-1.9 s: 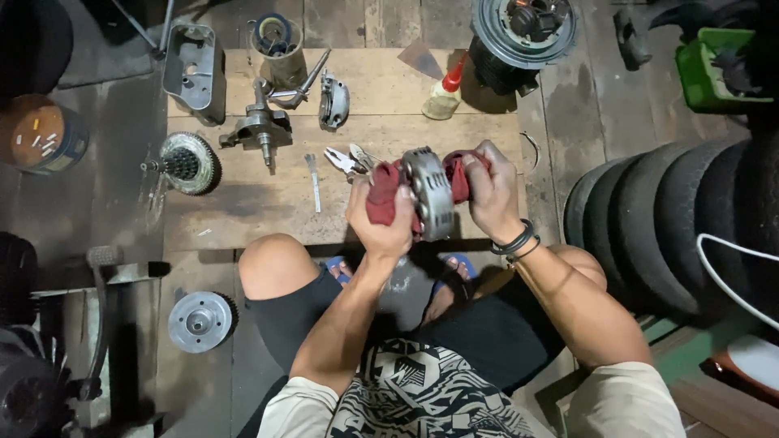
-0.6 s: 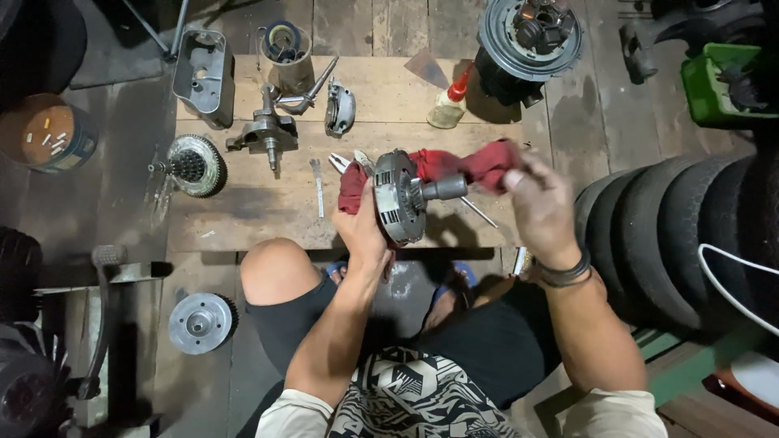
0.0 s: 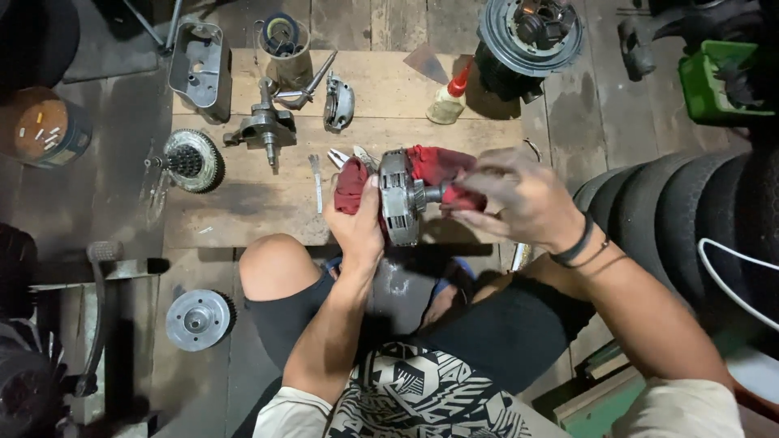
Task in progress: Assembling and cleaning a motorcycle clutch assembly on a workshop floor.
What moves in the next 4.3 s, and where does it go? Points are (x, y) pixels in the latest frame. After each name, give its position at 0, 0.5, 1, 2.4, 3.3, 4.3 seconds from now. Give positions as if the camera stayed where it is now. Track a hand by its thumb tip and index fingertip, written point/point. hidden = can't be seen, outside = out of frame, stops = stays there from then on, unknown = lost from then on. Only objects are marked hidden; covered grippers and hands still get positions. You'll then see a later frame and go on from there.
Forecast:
round metal clutch assembly with shaft: (400, 197) (412, 204) (400, 202) (404, 204) (417, 197) (380, 206)
red cloth rag: (438, 168) (368, 183) (357, 181) (365, 185) (377, 195) (343, 175)
left hand: (375, 181)/(366, 179) (393, 182)/(387, 180) (375, 172)/(370, 169) (383, 177)/(381, 177) (397, 182)/(386, 185) (366, 167)/(354, 157)
right hand: (459, 206)/(465, 182) (456, 206)/(462, 205) (437, 210)/(448, 189) (438, 196)/(455, 207) (452, 170)/(458, 184) (414, 174)/(412, 163)

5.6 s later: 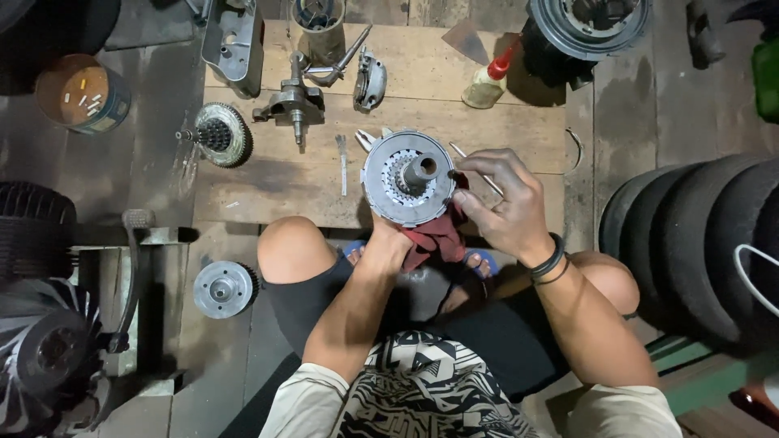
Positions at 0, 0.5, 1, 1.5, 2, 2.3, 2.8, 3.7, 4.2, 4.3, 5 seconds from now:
round metal clutch assembly with shaft: (409, 179) (417, 183) (455, 155) (492, 141) (462, 142) (432, 106) (435, 146) (469, 221) stops
red cloth rag: (433, 240) (431, 247) (389, 190) (277, 146) (285, 177) stops
left hand: (398, 144)/(397, 141) (405, 141)/(409, 140) (372, 146)/(374, 147) (243, 116)/(270, 103) (413, 174)/(387, 106) (450, 157)/(420, 112) (401, 120)/(408, 120) (458, 177)/(460, 189) (447, 174)/(448, 186) (447, 171)/(448, 184) (445, 177)/(448, 188)
right hand: (455, 188)/(461, 165) (419, 185)/(427, 167) (464, 144)/(477, 136) (507, 118)/(520, 122) (475, 112)/(487, 116) (438, 84)/(465, 87) (478, 115)/(478, 92) (481, 192)/(480, 171) (472, 186)/(478, 168) (471, 187)/(478, 169) (467, 192)/(469, 169)

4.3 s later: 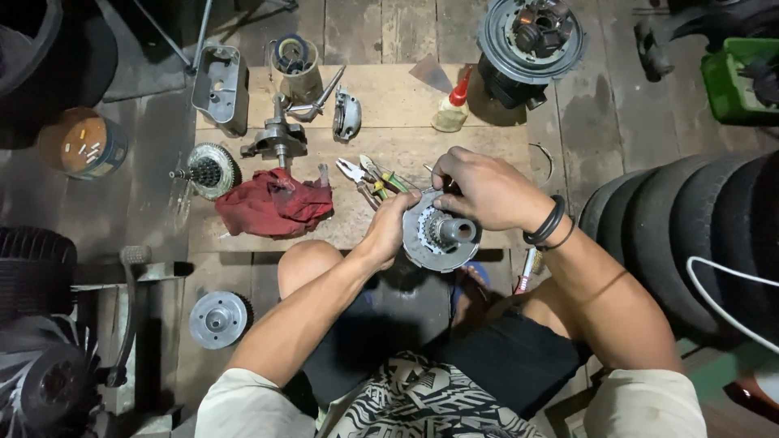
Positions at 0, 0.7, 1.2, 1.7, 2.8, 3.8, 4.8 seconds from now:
round metal clutch assembly with shaft: (441, 231) (441, 233) (427, 203) (415, 186) (423, 188) (425, 193) (428, 197)
left hand: (421, 190)/(424, 202) (420, 196)/(425, 206) (393, 162)/(409, 163) (388, 162)/(387, 146) (400, 166)/(396, 152) (411, 173)/(405, 154) (411, 173)/(408, 155)
right hand: (439, 202)/(445, 186) (437, 208)/(438, 187) (451, 170)/(441, 157) (448, 162)/(444, 139) (446, 156)/(454, 144) (440, 172)/(444, 155) (445, 164)/(448, 157)

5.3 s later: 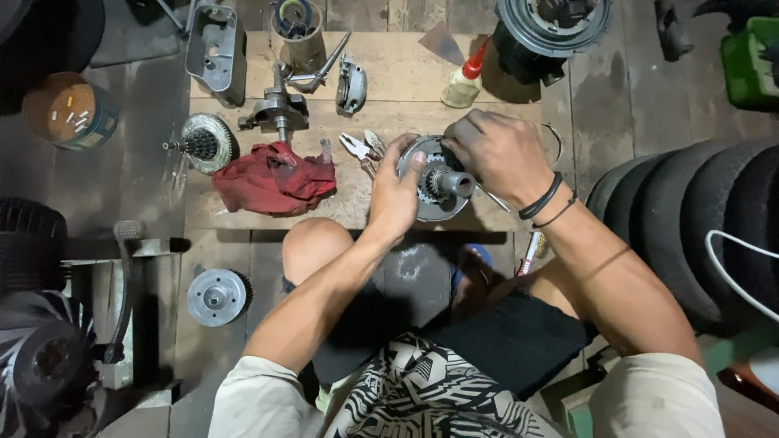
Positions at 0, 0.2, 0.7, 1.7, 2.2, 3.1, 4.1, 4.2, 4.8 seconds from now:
round metal clutch assembly with shaft: (435, 179) (436, 182) (444, 183) (461, 195) (437, 175) (420, 166) stops
thin metal retaining ring: hidden hidden hidden (471, 205) (523, 100) hidden hidden hidden hidden
left hand: (419, 152)/(416, 133) (421, 156)/(418, 136) (420, 158)/(422, 138) (422, 161)/(439, 144) (395, 156)/(403, 140) (394, 146)/(392, 124) (390, 136)/(403, 159) stops
right hand: (452, 140)/(458, 138) (455, 144)/(459, 136) (455, 141)/(461, 135) (465, 153)/(464, 146) (561, 65)/(563, 81) (466, 168)/(461, 132) (454, 157)/(454, 167) (452, 185)/(455, 171) (452, 183)/(470, 179)

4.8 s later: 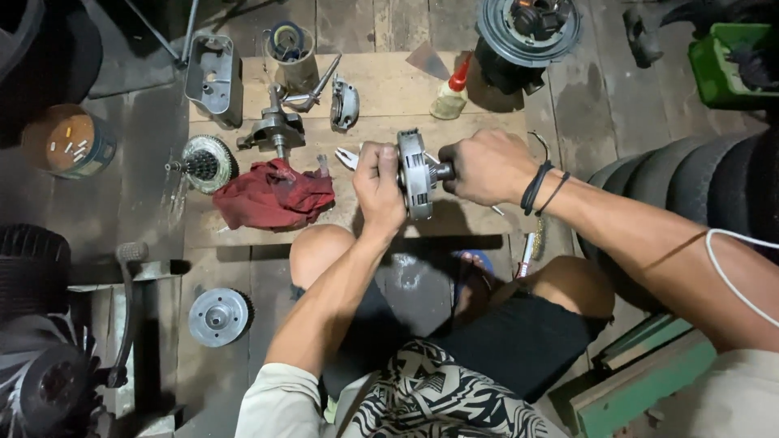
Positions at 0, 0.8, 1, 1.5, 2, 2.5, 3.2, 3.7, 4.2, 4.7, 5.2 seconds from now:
round metal clutch assembly with shaft: (416, 175) (421, 172) (427, 174) (453, 178) (429, 164) (439, 175) (436, 180) (432, 167) (431, 168) (431, 172) (428, 166)
left hand: (386, 147)/(397, 163) (394, 143)/(404, 161) (402, 145)/(412, 162) (432, 149)/(436, 167) (404, 126)/(418, 141) (420, 139)/(425, 159) (421, 151)/(422, 170) (407, 131)/(408, 160) (407, 135)/(417, 149) (406, 140)/(413, 162) (405, 127)/(410, 151)
right hand: (446, 184)/(464, 180) (452, 188)/(472, 185) (461, 184)/(477, 180) (467, 200)/(491, 193) (466, 141)/(471, 143) (456, 193)/(467, 193) (451, 205)/(468, 208) (464, 179)/(471, 166) (472, 164)/(479, 173) (459, 193)/(478, 191) (453, 175)/(475, 167)

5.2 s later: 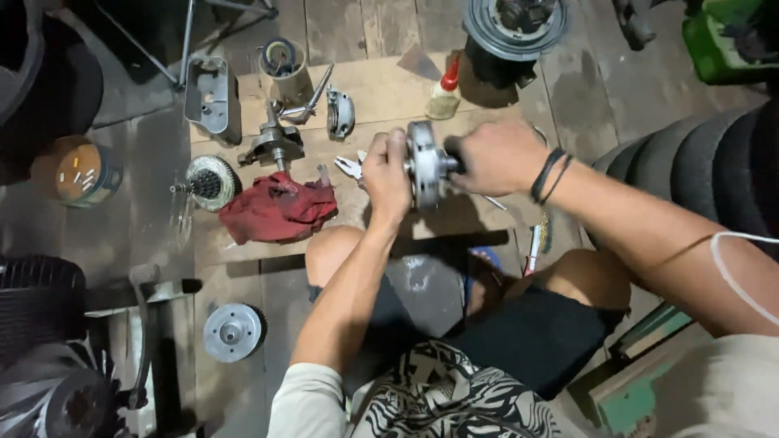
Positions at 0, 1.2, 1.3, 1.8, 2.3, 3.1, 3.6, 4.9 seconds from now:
left hand: (398, 129)/(406, 152) (419, 137)/(426, 156) (413, 125)/(429, 144) (411, 140)/(418, 160) (408, 132)/(415, 154) (395, 131)/(406, 154) (408, 128)/(422, 136) (377, 125)/(392, 145)
right hand: (450, 172)/(472, 162) (475, 180)/(486, 182) (484, 150)/(481, 150) (459, 190)/(477, 185) (451, 182)/(475, 171) (456, 179)/(467, 161) (476, 149)/(476, 149) (434, 141)/(438, 142)

